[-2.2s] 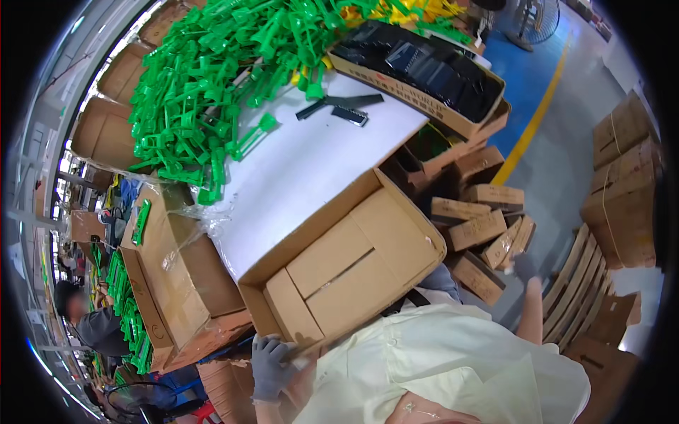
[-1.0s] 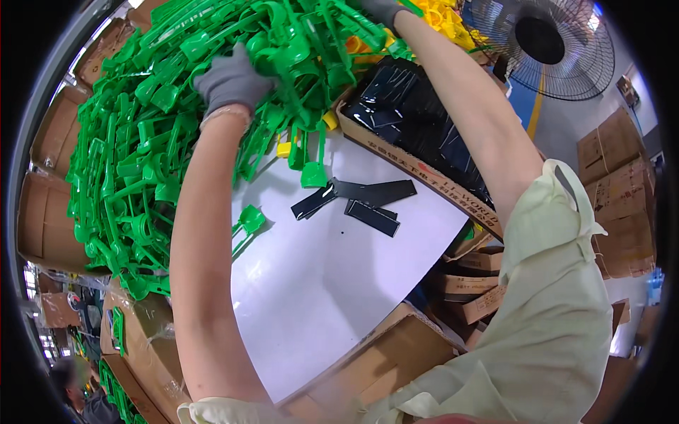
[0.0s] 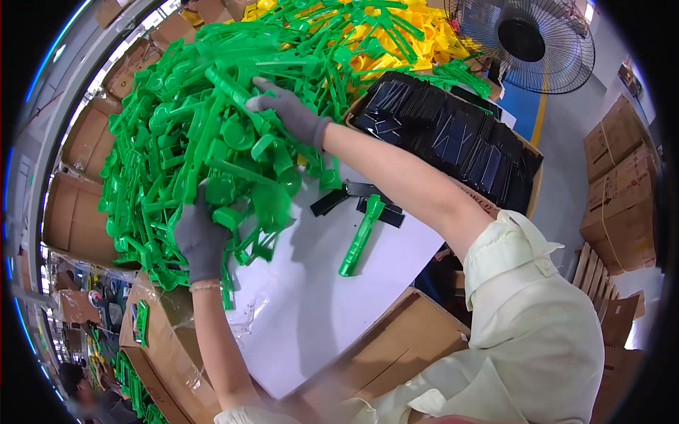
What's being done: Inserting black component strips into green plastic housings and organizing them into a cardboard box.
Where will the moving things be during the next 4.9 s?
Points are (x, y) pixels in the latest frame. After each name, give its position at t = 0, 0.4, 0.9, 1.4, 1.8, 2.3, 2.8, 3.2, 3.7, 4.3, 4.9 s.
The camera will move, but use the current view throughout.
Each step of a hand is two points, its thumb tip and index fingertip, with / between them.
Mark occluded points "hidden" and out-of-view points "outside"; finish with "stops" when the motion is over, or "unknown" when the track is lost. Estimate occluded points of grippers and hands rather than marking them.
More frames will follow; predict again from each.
bunch of green plastic housings: (239, 154) (219, 233) (238, 297) (260, 311) stops
green plastic housing: hidden hidden hidden hidden (338, 130) (372, 314) (356, 340) (322, 356) (318, 362) (329, 357) (333, 362)
left hand: (231, 206)/(206, 183) (224, 292)/(201, 274) (223, 348)/(217, 339) (181, 361)/(172, 354) (368, 253)/(362, 222) (300, 304)/(291, 280) (390, 353)/(351, 311) (319, 352)/(325, 331) (322, 375)/(322, 367) (331, 368)/(332, 364) (331, 371)/(323, 376)
right hand: (249, 106)/(254, 82) (222, 218)/(223, 173) (219, 283)/(222, 235) (356, 194)/(354, 168) (362, 167)/(368, 153) (409, 304)/(400, 302) (378, 353)/(375, 338) (513, 198)/(497, 161) (509, 187)/(469, 150) (427, 101)/(398, 80) (465, 100)/(449, 68)

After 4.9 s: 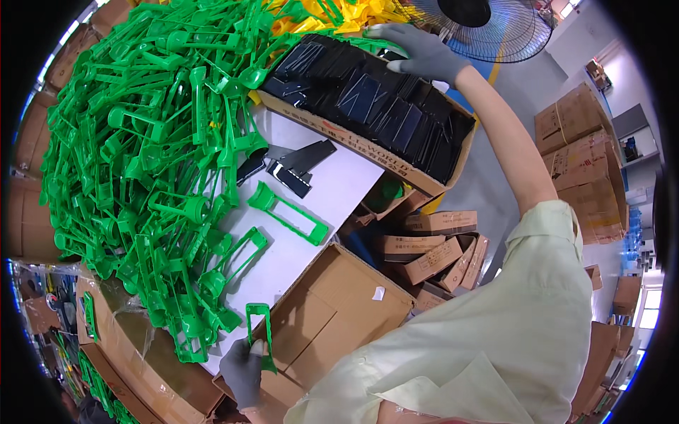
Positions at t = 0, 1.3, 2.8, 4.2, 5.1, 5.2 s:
green plastic housing: (260, 334) (267, 335) hidden (294, 327) stops
stack of black strips: (334, 61) (331, 67) (293, 162) (273, 145) (275, 153) (274, 153)
left hand: (258, 343)/(252, 349) (267, 347)/(260, 345) (315, 237)/(269, 196) (292, 167)/(283, 135) (295, 174)/(274, 149) (290, 174)/(271, 151)
right hand: (391, 61)/(374, 29) (369, 63)/(307, 58) (313, 203)/(310, 133) (398, 128)/(354, 82) (397, 111)/(361, 85) (392, 109)/(358, 82)

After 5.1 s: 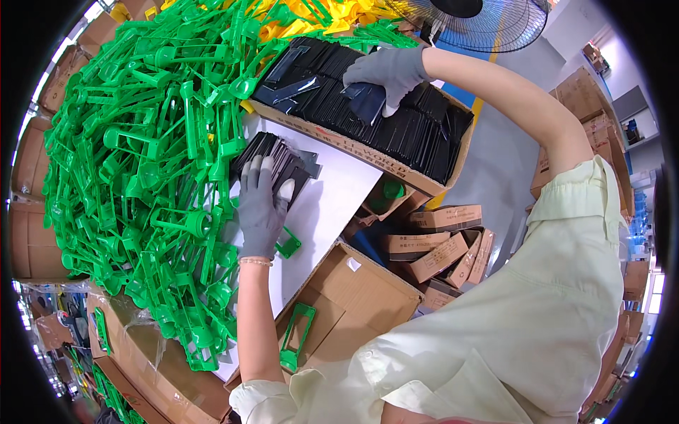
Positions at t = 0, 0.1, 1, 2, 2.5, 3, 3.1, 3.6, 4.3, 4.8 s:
stack of black strips: (365, 101) (363, 98) (321, 159) (296, 181) stops
stack of black strips: hidden hidden hidden (291, 63) (291, 63) (290, 71) (290, 71) (313, 147) (307, 168) (315, 169)
few loose black strips: (294, 90) (294, 90) (294, 90) (294, 90) (294, 90) (294, 90) (294, 90) (294, 90) (294, 90) (275, 89)
left hand: (292, 182)/(269, 158) (288, 182)/(267, 160) (325, 185)/(305, 170) (291, 190)/(276, 164) (311, 195)/(291, 167) (320, 196)/(297, 166) (320, 197)/(297, 166) (324, 201)/(278, 163) (328, 210)/(321, 176) (318, 201)/(328, 178)
right hand: (392, 110)/(353, 86) (387, 108)/(350, 83) (332, 174)/(349, 150) (318, 184)/(314, 169) (313, 113)/(308, 105) (303, 64)/(283, 63) (302, 63)/(283, 63) (318, 156)/(318, 136) (327, 182)/(327, 179) (279, 104)/(279, 83)

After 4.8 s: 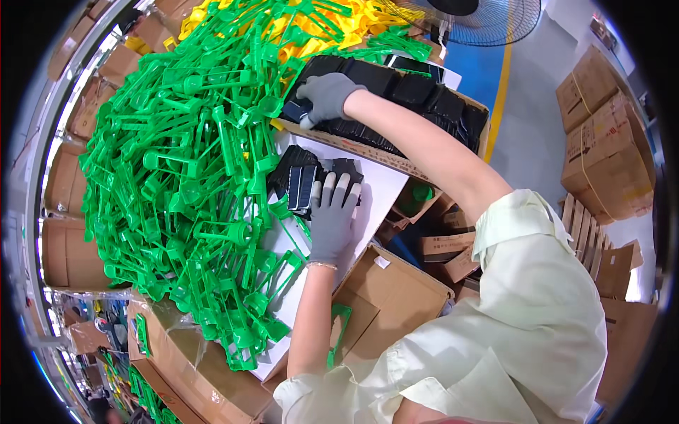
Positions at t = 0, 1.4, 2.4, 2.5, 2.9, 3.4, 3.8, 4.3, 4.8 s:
green plastic housing: (289, 223) (289, 223) (289, 223) (289, 223) (265, 253) (289, 309) (336, 309) (353, 314) (368, 327)
stack of black strips: (344, 178) (347, 181) (339, 202) stops
few loose black strips: (298, 107) (337, 149) (356, 220) (350, 222) (350, 222) hidden hidden hidden hidden
black strip: hidden hidden hidden hidden hidden (378, 238) (369, 300) (360, 314) (374, 325)
left hand: (349, 208)/(356, 186) (351, 214)/(355, 198) (283, 216)/(281, 190) (284, 214)/(281, 183) (254, 252)/(237, 238) (279, 335)/(271, 323) (323, 330)/(323, 317) (342, 329)/(343, 316) (361, 336)/(360, 324)
right hand: (304, 120)/(302, 101) (316, 121)/(327, 112) (382, 193)/(376, 184) (381, 193)/(376, 185) (361, 193)/(358, 188) (375, 222)/(368, 206) (388, 299)/(379, 292) (373, 298)/(368, 288) (388, 299)/(386, 279)

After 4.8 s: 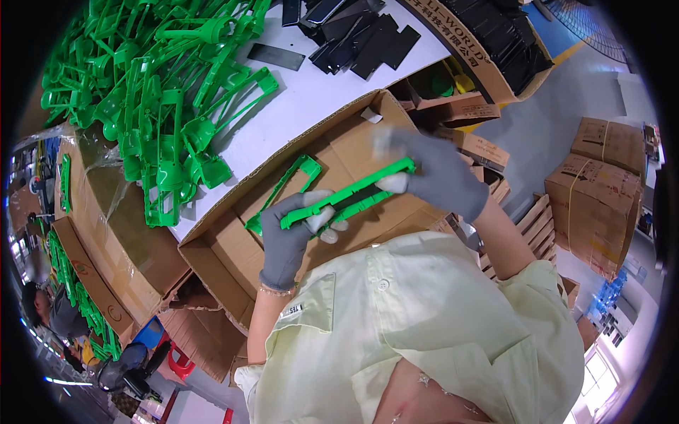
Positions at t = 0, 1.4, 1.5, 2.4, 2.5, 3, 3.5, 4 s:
green plastic housing: (282, 193) (279, 207) (274, 209) (330, 181) (331, 180) (329, 186) (335, 212) (345, 189)
green plastic housing: (348, 195) (384, 155) stops
black strip: (355, 197) (388, 166) stops
black strip: hidden (441, 68) (446, 75) (343, 178) (341, 179) (341, 185) (340, 213) (349, 188)
left hand: (327, 209)/(329, 192) (263, 231)/(256, 226) (258, 234)/(252, 226) (308, 196)/(317, 183) (312, 195)/(321, 183) (317, 204)/(319, 189) (311, 214)/(312, 207) (288, 167)/(267, 161)
right hand: (383, 169)/(391, 142) (435, 60)/(435, 48) (437, 72)/(433, 56) (357, 167)/(357, 157) (352, 169)/(358, 159) (366, 160)/(385, 121) (365, 207)/(371, 183) (370, 62)/(396, 26)

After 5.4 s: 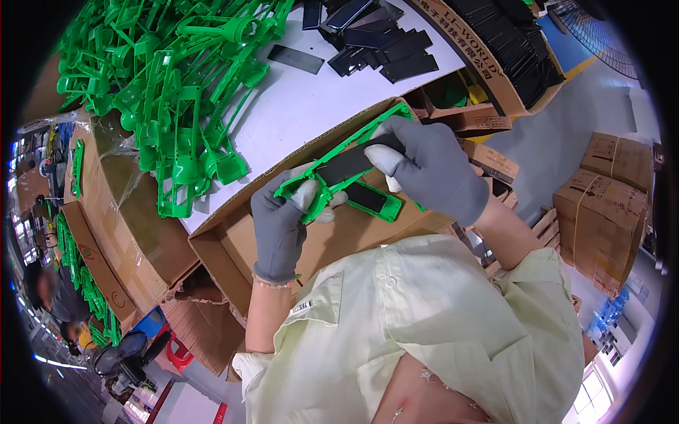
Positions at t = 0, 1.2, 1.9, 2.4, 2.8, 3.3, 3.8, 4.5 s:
green plastic housing: (342, 161) (325, 205) stops
green plastic housing: hidden hidden (246, 72) (227, 74) (307, 147) (342, 156) (333, 193) (295, 234)
green plastic housing: hidden hidden hidden (236, 141) (250, 119) stops
black strip: (358, 160) (331, 208) stops
black strip: hidden (405, 69) (436, 59) (407, 102) (369, 143) (359, 157) (339, 196) (301, 234)
left hand: (312, 183)/(319, 165) (296, 204)/(276, 208) (240, 73)/(267, 56) (207, 89)/(223, 73) (272, 171)/(274, 149) (316, 179)/(321, 162) (312, 210)/(312, 190) (273, 234)/(264, 235)
right hand: (373, 152)/(377, 143) (411, 78)/(410, 58) (422, 70)/(425, 54) (420, 97)/(418, 93) (392, 141)/(380, 125) (374, 150)/(372, 140) (362, 177)/(375, 152) (417, 52)/(421, 31)

